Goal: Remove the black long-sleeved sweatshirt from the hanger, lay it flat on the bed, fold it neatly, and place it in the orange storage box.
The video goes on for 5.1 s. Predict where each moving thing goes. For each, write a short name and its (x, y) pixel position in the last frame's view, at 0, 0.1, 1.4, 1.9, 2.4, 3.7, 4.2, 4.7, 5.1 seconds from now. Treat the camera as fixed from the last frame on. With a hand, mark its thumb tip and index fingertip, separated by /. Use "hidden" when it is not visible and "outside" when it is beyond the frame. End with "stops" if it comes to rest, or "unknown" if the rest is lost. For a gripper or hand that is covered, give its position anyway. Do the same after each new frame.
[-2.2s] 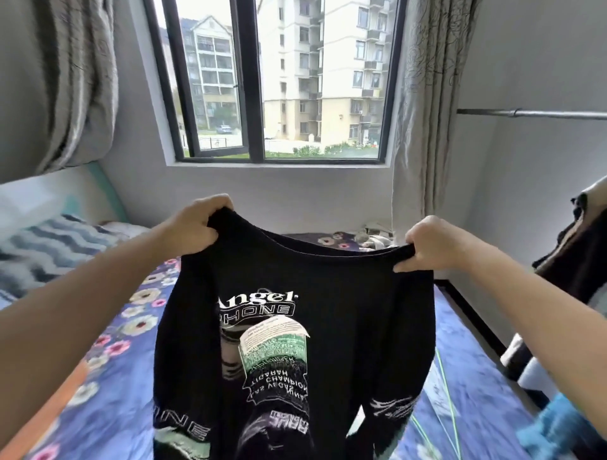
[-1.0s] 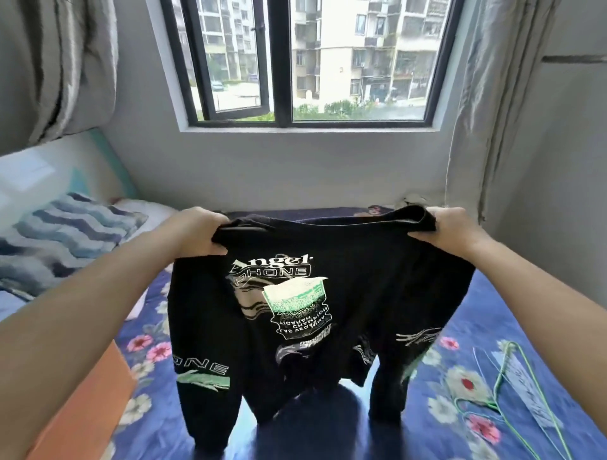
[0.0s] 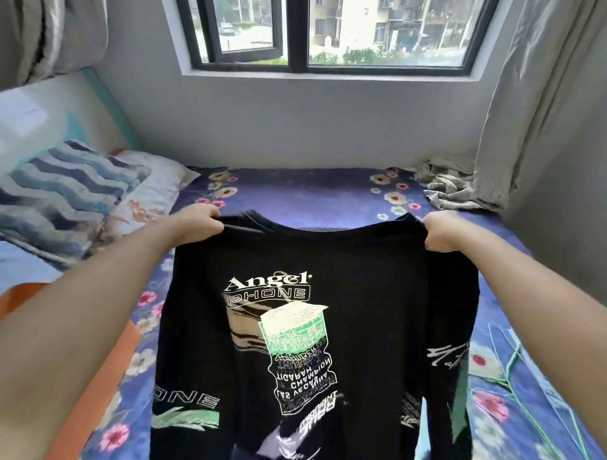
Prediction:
black printed sweatshirt: (322, 346) (317, 335) (328, 333) (329, 325) (326, 328) (330, 326) (331, 328) (332, 329) (341, 348)
left hand: (221, 225)/(216, 228) (231, 223)/(229, 224) (310, 307)/(305, 291) (315, 380)/(303, 378) (277, 420)/(288, 406) (250, 391)/(267, 370) (243, 403)/(257, 395) (238, 417)/(248, 414) (239, 441)/(241, 449)
right hand: (435, 241)/(434, 242) (422, 237)/(417, 239) (347, 309)/(351, 294) (341, 370)/(347, 368) (391, 427)/(376, 402) (405, 411)/(398, 406) (421, 406)/(418, 395) (431, 417)/(425, 404) outside

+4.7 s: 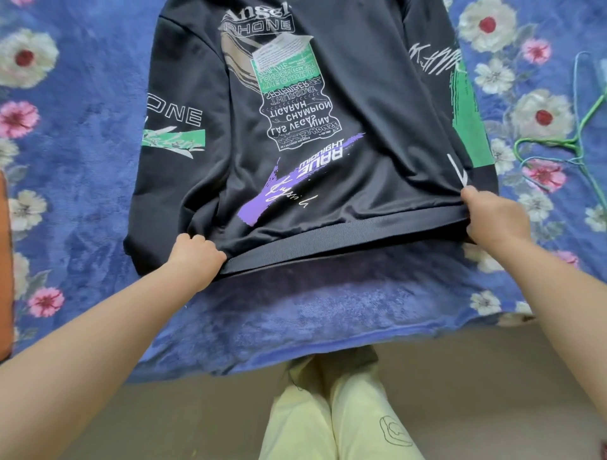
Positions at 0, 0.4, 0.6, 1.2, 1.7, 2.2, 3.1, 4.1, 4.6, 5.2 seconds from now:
black printed sweatshirt: (327, 109) (344, 139) (344, 146) (342, 159) (340, 158) (337, 156) (311, 133) (296, 126) (271, 130) (267, 120)
left hand: (206, 261)/(221, 251) (217, 286)/(224, 288) (210, 297)/(209, 307) (214, 307)/(220, 313) (228, 238)/(229, 241) (201, 135)/(163, 135) (118, 94)/(94, 81) (138, 89)/(119, 74) (111, 169)/(109, 167) outside
right hand: (483, 213)/(474, 197) (479, 281)/(468, 283) (471, 287)/(463, 289) (358, 302)/(348, 299) (336, 267)/(340, 272) (281, 93)/(279, 100) (219, 1)/outside (194, 62)/(204, 40) (184, 140)/(195, 112) (296, 107)/(276, 105)

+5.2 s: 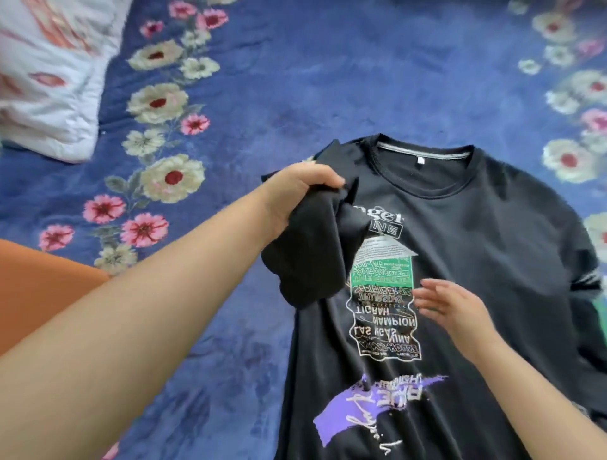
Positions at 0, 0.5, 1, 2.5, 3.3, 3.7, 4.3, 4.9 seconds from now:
black printed sweatshirt: (422, 318) (426, 319) (430, 321) (425, 320) (405, 289) (396, 280) (397, 278) (418, 303)
left hand: (352, 185)/(344, 183) (350, 265)/(347, 230) (316, 240)/(319, 223) (301, 268)/(319, 241) (257, 249)/(243, 231) (254, 247)/(241, 226) (252, 247)/(240, 226) (247, 245)/(234, 228)
right hand: (435, 291)/(418, 288) (504, 262)/(531, 266) (552, 240)/(552, 231) (498, 241)/(507, 232) (299, 163)/(290, 151) (283, 168)/(282, 157) (313, 172)/(283, 160) (375, 213)/(384, 192)

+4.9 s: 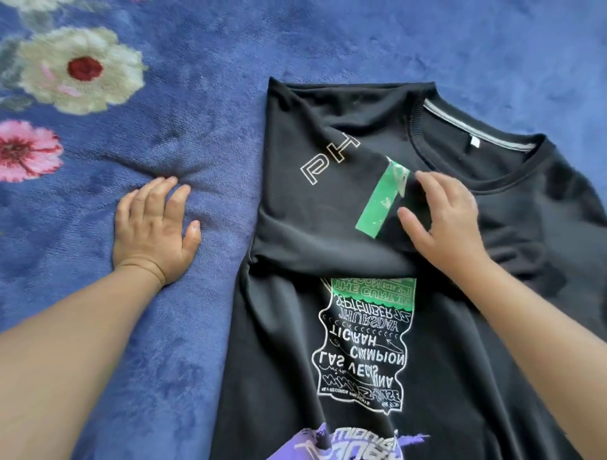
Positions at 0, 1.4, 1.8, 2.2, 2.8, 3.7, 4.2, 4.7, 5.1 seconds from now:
black printed sweatshirt: (417, 327) (417, 327) (426, 294) (423, 285) (416, 321) (410, 347) (414, 345) outside (507, 417)
left hand: (196, 218)/(180, 186) (330, 186)/(308, 149) (327, 190)/(314, 150) (321, 183)/(310, 143) (318, 178)/(297, 139) (494, 345)/(484, 312) (493, 377)/(472, 354) outside (606, 429)/outside
right hand: (399, 209)/(414, 180) (458, 172)/(465, 145) (409, 81)/(406, 99) (407, 75)/(424, 84) (484, 241)/(492, 212) outside outside outside outside

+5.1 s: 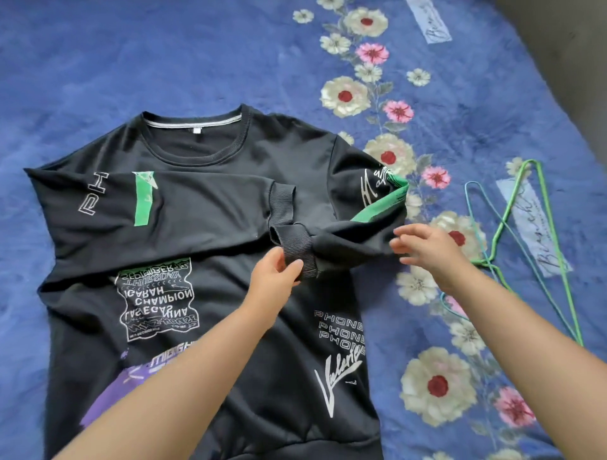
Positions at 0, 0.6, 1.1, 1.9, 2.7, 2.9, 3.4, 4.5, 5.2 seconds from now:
black printed sweatshirt: (209, 285) (207, 285) (206, 260) (197, 263) (203, 272) (203, 272) (203, 272) (209, 272) (212, 273)
left hand: (297, 260)/(303, 253) (210, 247)/(214, 237) (139, 176)/(138, 176) (64, 207)/(61, 217) (189, 228)/(172, 215) (196, 228)/(182, 209) (194, 217)/(182, 203) (198, 206)/(188, 186) (199, 200)/(188, 181)
right hand: (397, 238)/(388, 231) (367, 202)/(354, 173) (340, 187)/(343, 172) (285, 137)/(285, 144) (275, 244)/(261, 200) (305, 224)/(279, 192) (284, 203)/(301, 206) (325, 130)/(327, 125) (318, 165)/(330, 145)

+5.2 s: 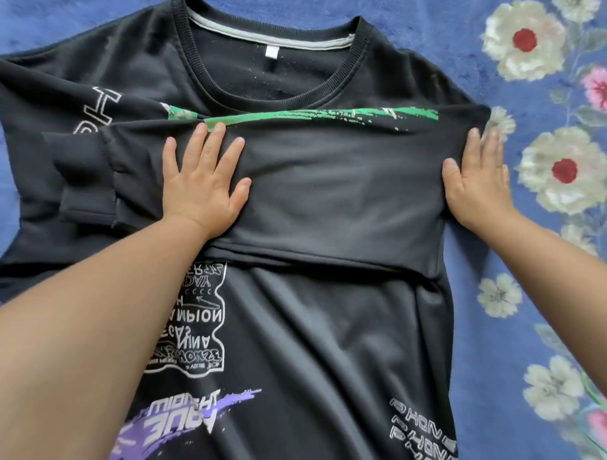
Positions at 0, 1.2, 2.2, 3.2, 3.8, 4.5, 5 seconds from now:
black printed sweatshirt: (247, 289) (249, 332) (188, 424) (212, 408) (206, 393) outside (216, 431)
left hand: (246, 175)/(232, 136) outside outside outside outside outside outside
right hand: (444, 161)/(470, 129) outside outside outside outside outside (500, 439)/(448, 392)

